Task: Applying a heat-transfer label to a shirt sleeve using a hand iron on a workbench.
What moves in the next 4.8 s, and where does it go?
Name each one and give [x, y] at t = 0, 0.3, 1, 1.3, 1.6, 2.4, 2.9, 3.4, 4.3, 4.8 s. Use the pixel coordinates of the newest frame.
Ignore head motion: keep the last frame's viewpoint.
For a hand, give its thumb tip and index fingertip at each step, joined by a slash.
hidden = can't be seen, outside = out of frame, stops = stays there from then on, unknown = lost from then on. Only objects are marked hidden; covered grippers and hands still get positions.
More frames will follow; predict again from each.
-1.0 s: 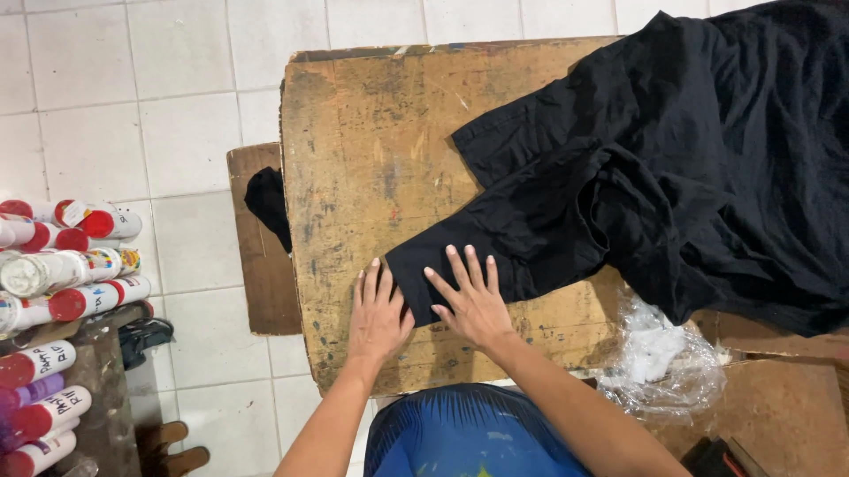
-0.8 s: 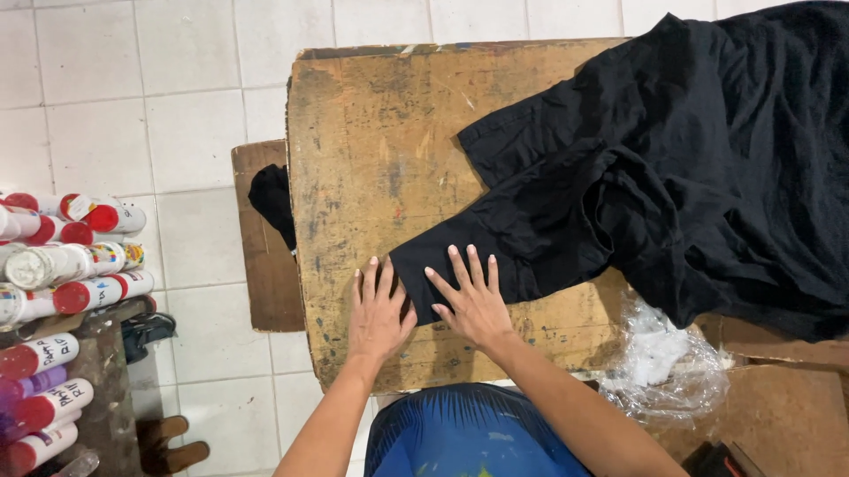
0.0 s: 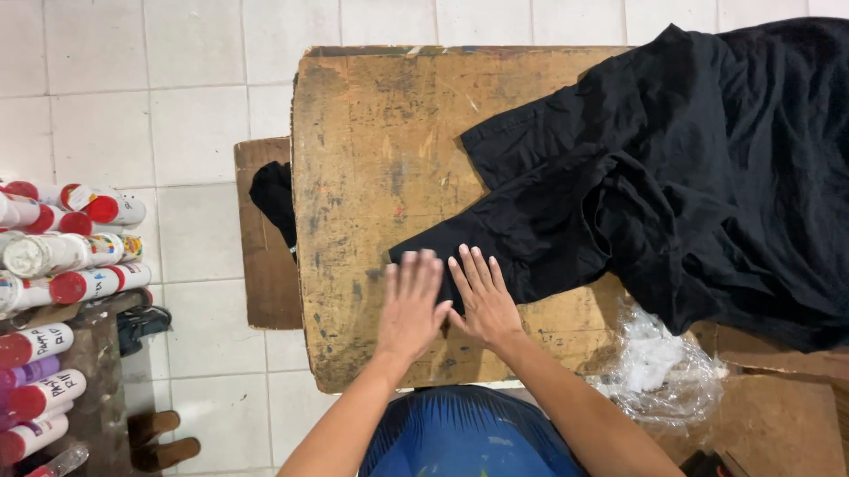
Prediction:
small heat-transfer label with white lettering: hidden hidden hidden hidden hidden hidden [556, 333] [457, 355] [440, 277] [437, 275]
left hand: [454, 305]/[439, 263] [438, 308]/[424, 261] [411, 363]/[386, 323] [450, 304]/[431, 261] [449, 308]/[428, 264] [453, 313]/[428, 264] [450, 315]/[426, 263] [455, 360]/[456, 336] [427, 335]/[428, 326] [439, 351]/[435, 314]
right hand: [445, 311]/[451, 260] [440, 313]/[453, 259] [516, 446]/[524, 421] [557, 444]/[557, 420] [651, 406]/[648, 397] [646, 448]/[655, 458] [540, 364]/[561, 385] [458, 352]/[477, 367] [450, 281]/[449, 284] [444, 286]/[437, 261]

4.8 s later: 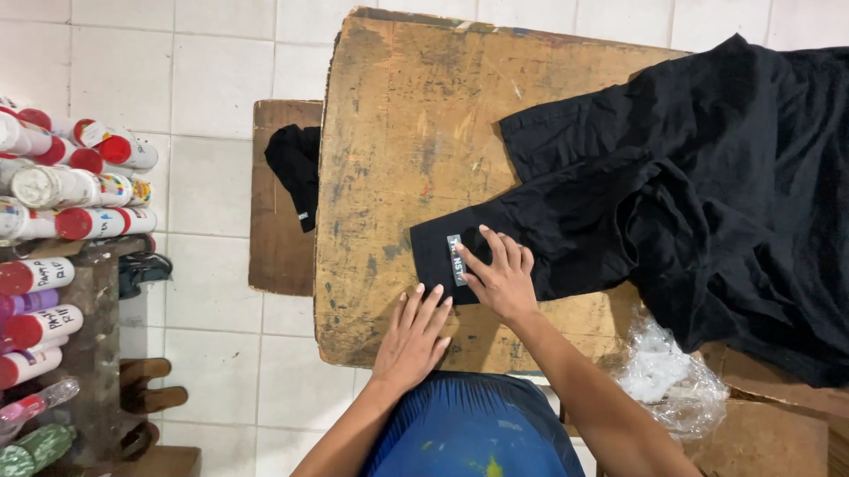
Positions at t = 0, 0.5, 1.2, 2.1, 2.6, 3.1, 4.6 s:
left hand: [448, 336]/[451, 299] [446, 341]/[447, 299] [462, 306]/[447, 258] [463, 303]/[442, 255] [463, 303]/[443, 255] [463, 303]/[442, 255] [443, 308]/[454, 272]

